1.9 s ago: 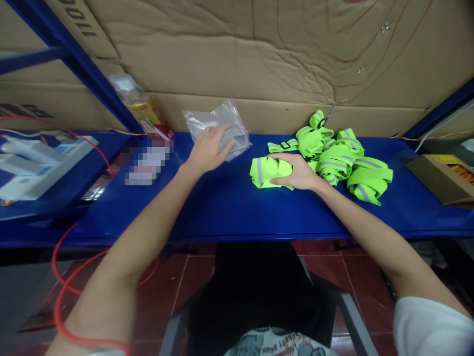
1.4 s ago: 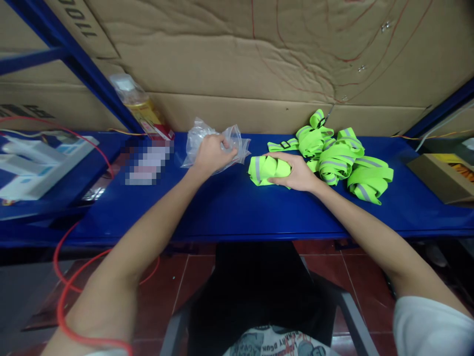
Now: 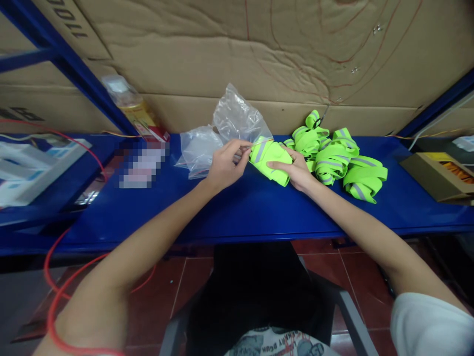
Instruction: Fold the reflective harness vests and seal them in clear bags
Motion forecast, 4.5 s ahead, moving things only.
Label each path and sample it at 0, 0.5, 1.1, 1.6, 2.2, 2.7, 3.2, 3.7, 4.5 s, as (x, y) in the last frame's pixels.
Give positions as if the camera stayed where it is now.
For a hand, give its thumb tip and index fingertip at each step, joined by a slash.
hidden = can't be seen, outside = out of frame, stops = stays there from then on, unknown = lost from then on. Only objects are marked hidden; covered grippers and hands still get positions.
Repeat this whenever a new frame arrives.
neon reflective harness vest: (270, 161) (273, 159) (273, 157) (274, 158) (271, 157) (268, 162) (266, 160) (276, 149) (265, 152)
clear plastic bag: (240, 119) (247, 120) (240, 119) (239, 118) (237, 123) (233, 136) (238, 145) (256, 105) (241, 135)
left hand: (248, 152)/(252, 148) (250, 154)/(254, 150) (253, 162)/(257, 142) (254, 163)/(264, 142) (262, 166)/(263, 141) (255, 160)/(255, 157) (259, 163)/(256, 166) (265, 160)/(255, 142) (273, 174)/(266, 147)
right hand: (266, 166)/(268, 148) (269, 164)/(275, 147) (267, 161)/(273, 142) (266, 162)/(273, 144) (263, 163)/(271, 145) (266, 173)/(267, 160) (270, 168)/(260, 162) (269, 152)/(279, 138) (279, 142)/(267, 148)

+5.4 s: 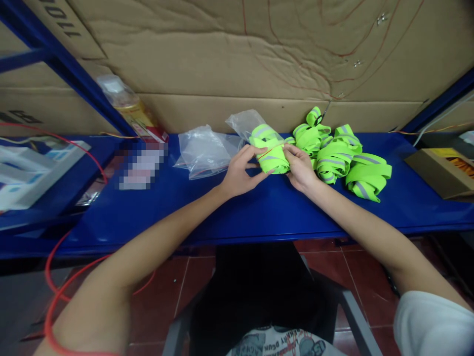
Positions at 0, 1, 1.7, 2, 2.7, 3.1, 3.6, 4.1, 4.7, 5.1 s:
neon reflective harness vest: (270, 149) (259, 152) (260, 149) (260, 150) (262, 152) (259, 149) (257, 148) (257, 149) (260, 154) (261, 151)
clear plastic bag: (250, 129) (249, 144) (251, 143) (252, 145) (254, 145) (254, 144) (254, 145) (255, 146) (257, 148) (260, 148)
left hand: (272, 173)/(268, 154) (261, 156)/(253, 155) (260, 156)/(253, 148) (262, 160)/(251, 146) (264, 162)/(256, 150) (261, 164)/(254, 148) (254, 160)/(252, 156) (261, 167)/(247, 145) (265, 176)/(256, 142) (257, 172)/(253, 145)
right hand: (278, 144)/(278, 148) (271, 153)/(271, 147) (264, 161)/(268, 148) (265, 159)/(269, 154) (262, 163)/(276, 157) (261, 164)/(271, 163) (261, 167)/(273, 164) (265, 172)/(271, 163) (268, 175)/(265, 147) (270, 172)/(266, 145)

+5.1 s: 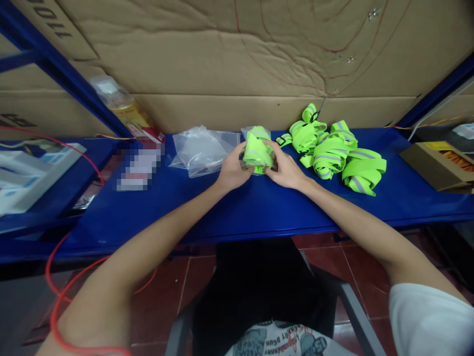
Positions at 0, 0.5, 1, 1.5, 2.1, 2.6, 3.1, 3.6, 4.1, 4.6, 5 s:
left hand: (255, 169)/(250, 143) (260, 174)/(259, 147) (255, 171)/(256, 147) (249, 163)/(256, 148) (253, 167)/(261, 161) (253, 167)/(256, 171) (250, 174)/(253, 174) (253, 169)/(251, 168) (260, 167)/(259, 165) (259, 167)/(257, 169) (262, 166)/(257, 169)
right hand: (267, 170)/(262, 142) (269, 172)/(261, 146) (268, 171)/(261, 149) (270, 172)/(259, 152) (270, 164)/(266, 167) (269, 167)/(270, 173) (274, 173)/(270, 172) (275, 162)/(273, 165) (271, 165)/(270, 168) stops

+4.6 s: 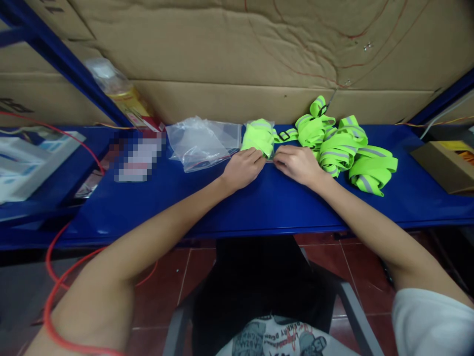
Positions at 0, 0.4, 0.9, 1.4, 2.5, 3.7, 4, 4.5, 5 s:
left hand: (263, 162)/(260, 164) (265, 162)/(260, 164) (262, 161)/(262, 159) (263, 160)/(259, 162) (250, 160)/(254, 160) (247, 160)/(250, 163) (249, 162)/(251, 164) (254, 162)/(256, 163) (260, 160)/(259, 162)

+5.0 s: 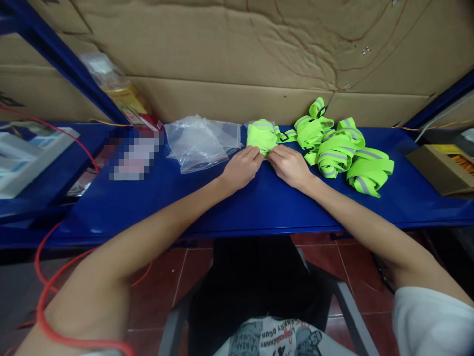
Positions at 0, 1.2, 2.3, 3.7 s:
neon reflective harness vest: (262, 136) (252, 129) (252, 124) hidden
clear plastic bag: (262, 137) (251, 129) (252, 126) hidden
neon reflective harness vest: (312, 129) (312, 129) (314, 124) (254, 148)
left hand: (259, 160)/(258, 162) (258, 157)/(258, 157) (255, 154)/(255, 148) (262, 138)/(260, 139)
right hand: (269, 158)/(269, 162) (269, 153)/(267, 157) (306, 138)/(309, 122) (246, 179)/(259, 129)

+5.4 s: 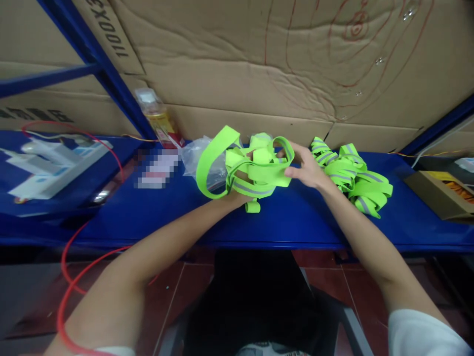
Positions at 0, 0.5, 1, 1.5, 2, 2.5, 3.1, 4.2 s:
neon reflective harness vest: (252, 172) (280, 192) (276, 192) (277, 193) (276, 189) (268, 206) (261, 196) (263, 178)
right hand: (282, 168)/(274, 156) (324, 130)/(292, 155) (281, 175)/(278, 170) (285, 169)/(283, 169) (304, 180)/(298, 176) unknown

